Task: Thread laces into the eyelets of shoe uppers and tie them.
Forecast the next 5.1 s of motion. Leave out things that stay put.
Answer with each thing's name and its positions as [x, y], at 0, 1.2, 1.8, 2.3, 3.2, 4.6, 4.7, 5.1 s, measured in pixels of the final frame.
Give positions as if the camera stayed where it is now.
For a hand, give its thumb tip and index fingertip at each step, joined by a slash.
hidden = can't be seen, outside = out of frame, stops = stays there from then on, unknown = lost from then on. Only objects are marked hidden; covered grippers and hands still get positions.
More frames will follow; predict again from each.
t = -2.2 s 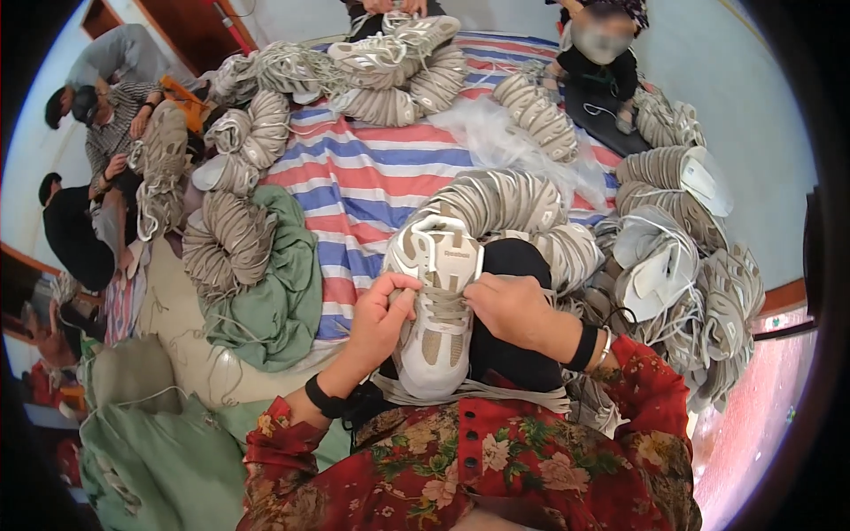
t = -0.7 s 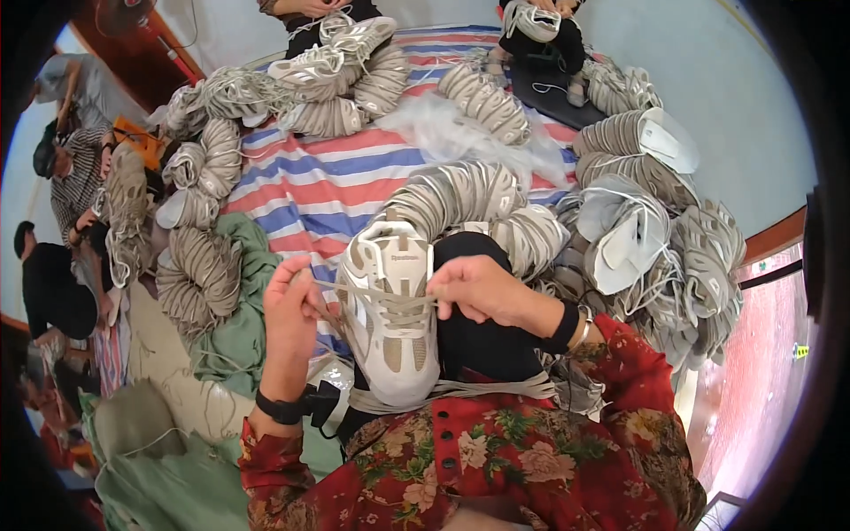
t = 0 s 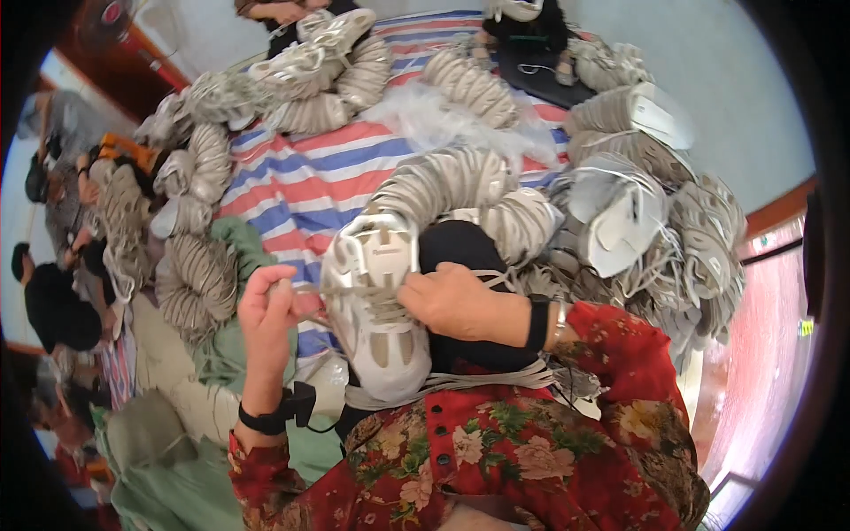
left hand: [281, 283]/[286, 274] [224, 277]/[226, 264] [293, 282]/[300, 263] [342, 306]/[348, 315] [348, 294]/[340, 301] [363, 296]/[354, 286] [365, 293]/[357, 287] [363, 295]/[361, 290]
right hand: [408, 310]/[415, 302] [417, 293]/[422, 282] [692, 203]/[685, 197] [620, 215]/[613, 199] [422, 289]/[424, 286] [426, 293]/[414, 282] [423, 291]/[417, 281] [403, 295]/[408, 289]

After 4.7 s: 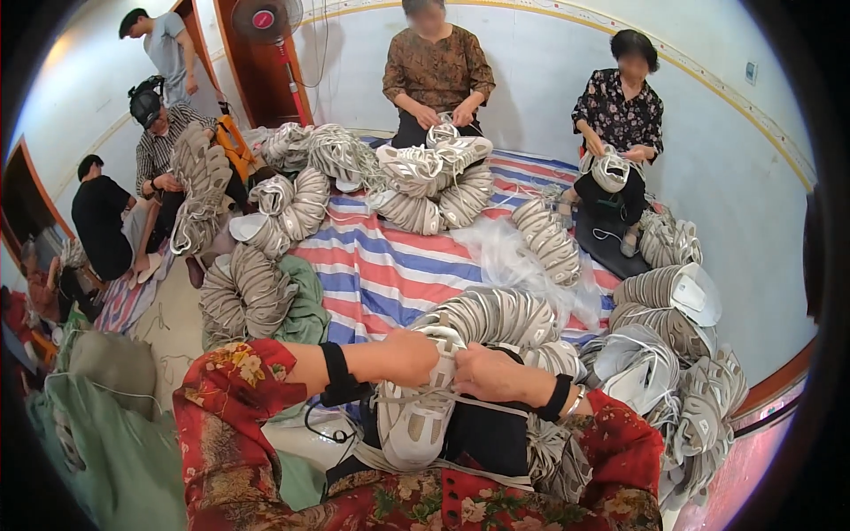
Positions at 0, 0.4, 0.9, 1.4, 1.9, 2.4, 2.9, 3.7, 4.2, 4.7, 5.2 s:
flat beige shoelace: [433, 384] [431, 389] [438, 389] [439, 391] [449, 391] [462, 387] [453, 388] [435, 387] stops
left hand: [420, 375]/[414, 369] [422, 375]/[420, 371] [434, 362]/[434, 358] [429, 369]/[433, 365] [437, 376]/[443, 369] [439, 382]/[442, 378] [447, 384]/[449, 378] [438, 360]/[434, 354] [423, 365]/[420, 360] [418, 369]/[420, 364] [426, 377]/[425, 367]
right hand: [465, 393]/[464, 384] [448, 390]/[454, 387] [476, 353]/[470, 355] [467, 370]/[461, 374] [476, 362]/[467, 362] [498, 346]/[496, 348] [463, 357]/[460, 358] [459, 374]/[461, 369] [452, 378]/[454, 376] [452, 374]/[454, 375] [444, 378]/[453, 378]

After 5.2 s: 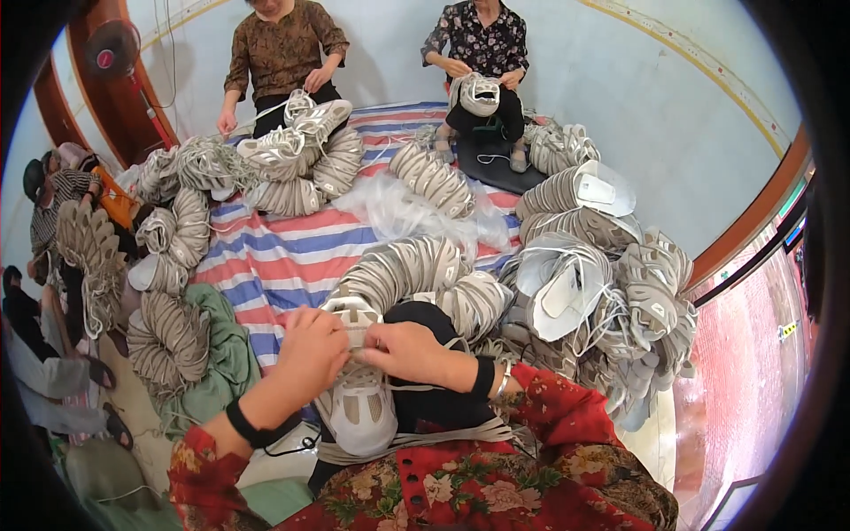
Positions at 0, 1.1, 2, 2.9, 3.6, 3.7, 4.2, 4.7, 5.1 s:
flat beige shoelace: [357, 368] [357, 348] [363, 353] [359, 357] [358, 355] [358, 354] [360, 355] [355, 350] [354, 360]
left hand: [345, 357]/[340, 347] [137, 314]/[144, 312] [338, 367]/[336, 354] [330, 364]/[327, 356] [305, 350]/[306, 346] [299, 335]/[301, 330] [287, 321]/[291, 313] [236, 308]/[240, 297] [319, 351]/[321, 325]
right hand: [364, 351]/[373, 347] [632, 234]/[630, 246] [406, 381]/[400, 373] [395, 342]/[404, 341] [398, 362]/[401, 354] [398, 353]/[402, 347] [399, 368]/[392, 357] [396, 352]/[393, 346] [407, 368]/[409, 360]

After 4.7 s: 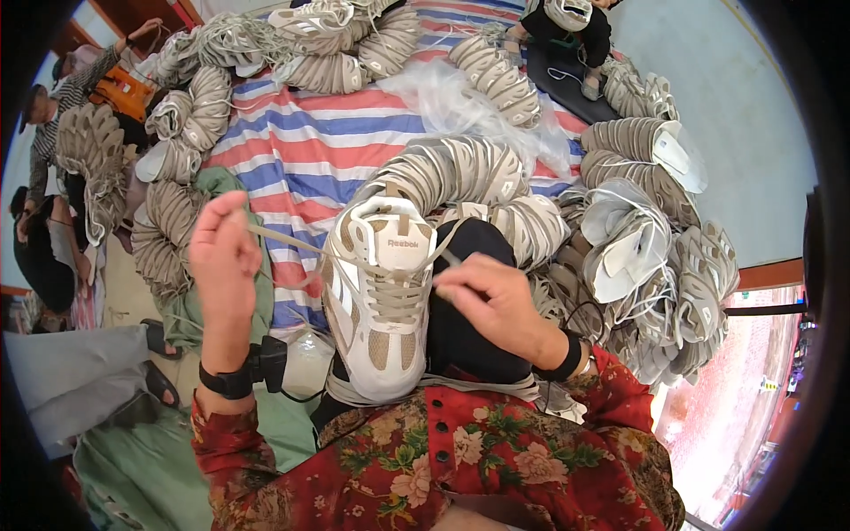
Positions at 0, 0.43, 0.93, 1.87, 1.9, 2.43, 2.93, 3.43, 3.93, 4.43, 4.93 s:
flat beige shoelace: [394, 283] [391, 293] [389, 282] [385, 280] [386, 280] [391, 286] [392, 291] [388, 296] [383, 295] stops
left hand: [240, 213]/[246, 199] [347, 278]/[354, 246] [367, 276]/[364, 271] [338, 268]/[346, 247] [334, 274]/[341, 254] [367, 283]/[362, 279] [374, 264]/[366, 258] [373, 275]/[364, 268] [359, 270]/[367, 260] [351, 278]/[369, 268] [365, 278]/[351, 283]
right hand: [447, 291]/[444, 283] [453, 309]/[456, 299] [462, 285]/[456, 264] [432, 234]/[429, 230] [442, 231]/[440, 223] [431, 285]/[430, 280] [421, 273]/[419, 265] [470, 367]/[463, 356] [416, 319]/[406, 291] [406, 332]/[407, 285] [428, 350]/[402, 306]

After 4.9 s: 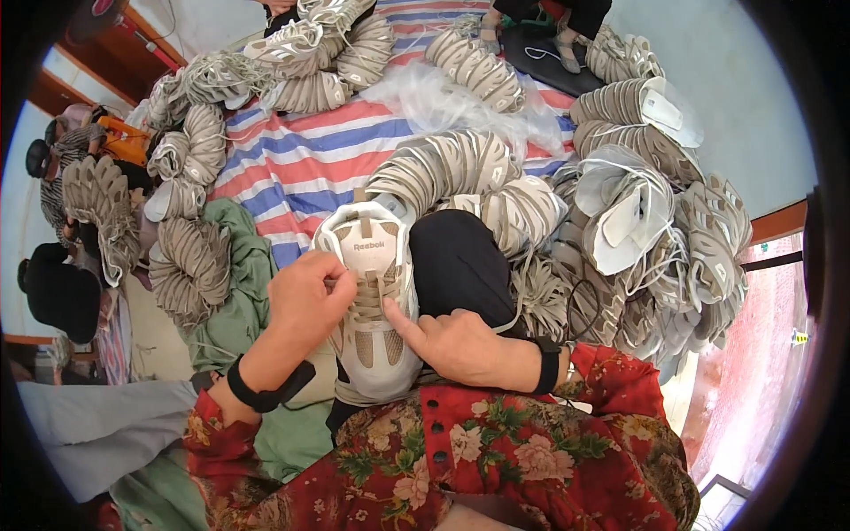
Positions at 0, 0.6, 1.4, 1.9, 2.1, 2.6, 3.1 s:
flat beige shoelace: [372, 292] [371, 294] [387, 277] [377, 281] stops
left hand: [354, 280]/[343, 287] [352, 267]/[344, 258] [320, 299]/[315, 317] [150, 326]/[151, 311] [153, 349]/[153, 338] [307, 268]/[314, 259] [330, 285]/[333, 295]
right hand: [425, 343]/[393, 303] [408, 322]/[390, 277] [541, 261]/[523, 274] [711, 247]/[706, 235] [689, 249]/[685, 237] [424, 276]/[424, 275] [421, 272]/[422, 268]

